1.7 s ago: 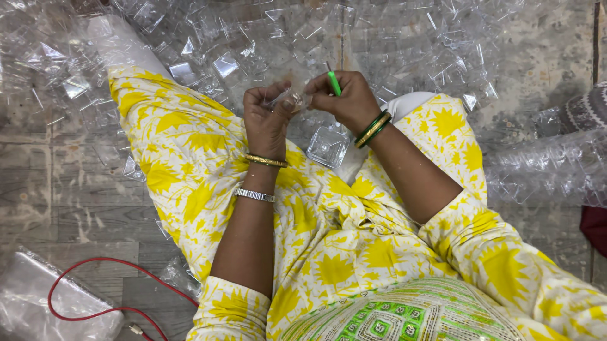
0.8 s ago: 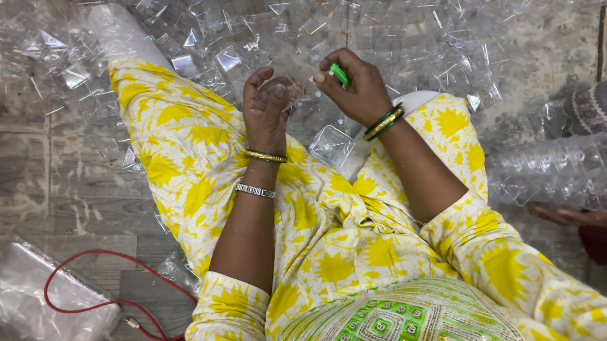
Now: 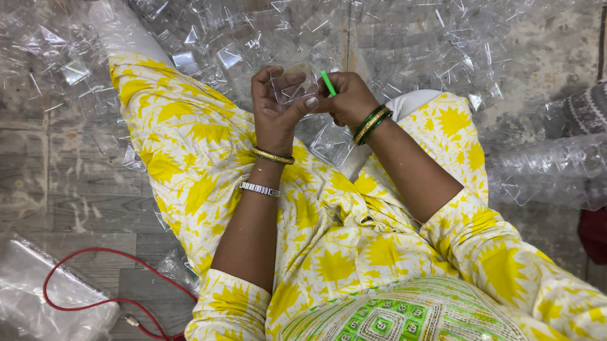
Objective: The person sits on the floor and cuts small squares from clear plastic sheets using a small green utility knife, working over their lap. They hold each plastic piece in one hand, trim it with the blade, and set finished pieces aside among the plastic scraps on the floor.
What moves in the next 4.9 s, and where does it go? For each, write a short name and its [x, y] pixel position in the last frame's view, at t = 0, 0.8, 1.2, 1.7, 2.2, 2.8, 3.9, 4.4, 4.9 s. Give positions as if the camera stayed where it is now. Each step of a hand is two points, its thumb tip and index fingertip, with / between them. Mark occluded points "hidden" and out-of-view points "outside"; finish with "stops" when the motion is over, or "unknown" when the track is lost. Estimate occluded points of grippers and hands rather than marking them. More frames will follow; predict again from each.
green utility knife: [328, 83] [332, 81] [339, 82] [323, 100] [320, 106] [319, 99] [354, 81] [337, 79] [370, 79]
clear plastic square piece: [294, 85] [283, 87] [281, 91] [282, 88] [280, 89] [280, 88] [318, 111] [304, 99] [312, 101]
left hand: [312, 101]/[279, 69] [292, 89]/[267, 70] [288, 90]/[267, 71] [294, 92]/[269, 69] [290, 89]/[266, 67] [280, 86]/[260, 70] [291, 96]/[317, 82] [280, 110]/[294, 64] [302, 114]/[303, 62]
right hand: [310, 105]/[317, 97] [310, 93]/[312, 89] [318, 87]/[314, 82] [297, 126]/[329, 108] [294, 120]/[329, 112] [297, 109]/[326, 107] [333, 79]/[329, 69] [344, 81]/[336, 99] [350, 78]/[350, 74]

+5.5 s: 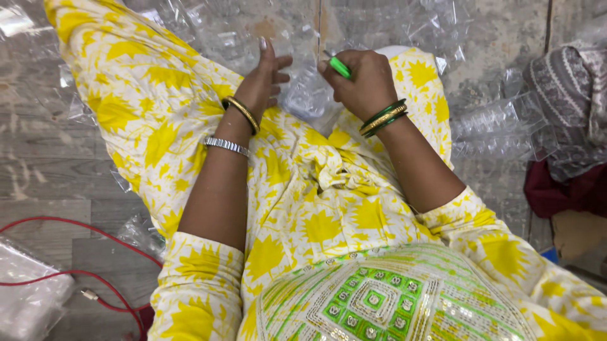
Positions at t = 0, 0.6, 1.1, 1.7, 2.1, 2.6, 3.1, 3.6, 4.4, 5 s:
green utility knife: [339, 66] [274, 40] [307, 12] [318, 26] [305, 42] [301, 52] [301, 53] [299, 56] [321, 24] [301, 13]
left hand: [261, 42]/[286, 58] [229, 42]/[228, 43] [249, 47]/[230, 31] [278, 51]/[265, 9] [248, 36]/[248, 15] [262, 46]/[259, 12] [264, 49]/[259, 14] [263, 43]/[260, 17] [283, 56]/[261, 24] [278, 54]/[261, 14]
right hand: [325, 65]/[335, 76] [270, 51]/[254, 19] [291, 31]/[287, 25] [296, 40]/[296, 38] [287, 65]/[302, 50] [278, 82]/[307, 60] [277, 81]/[315, 67] [277, 80]/[309, 67] [290, 35]/[292, 24] [310, 6]/[308, 25]

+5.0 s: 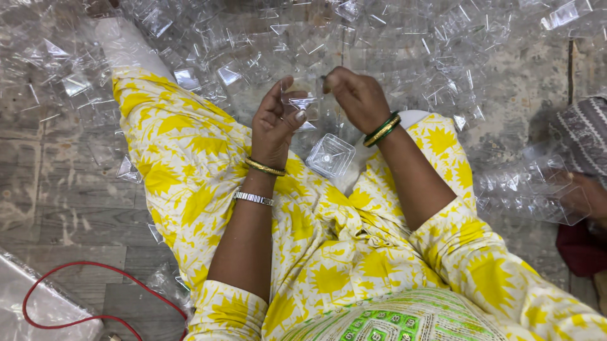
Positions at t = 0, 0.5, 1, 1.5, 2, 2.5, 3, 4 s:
green utility knife: [325, 80] [321, 90] [320, 111] [337, 93] [303, 97] [308, 91] [326, 91] hidden
clear plastic square piece: [300, 102] [293, 101] [291, 107] [301, 111] [281, 112] [285, 108] [292, 105] [274, 114]
left hand: [303, 115]/[289, 79] [298, 115]/[278, 76] [301, 118]/[275, 77] [274, 98]/[290, 89] [249, 101]/[262, 95] [248, 99]/[267, 97] [255, 99]/[274, 97] [252, 100]/[264, 101]
right hand: [334, 75]/[331, 88] [326, 86]/[329, 101] [325, 101]/[331, 113] [317, 93]/[318, 91] [305, 99]/[312, 108] [309, 90]/[316, 105] [309, 94]/[316, 98] [296, 114]/[306, 125]

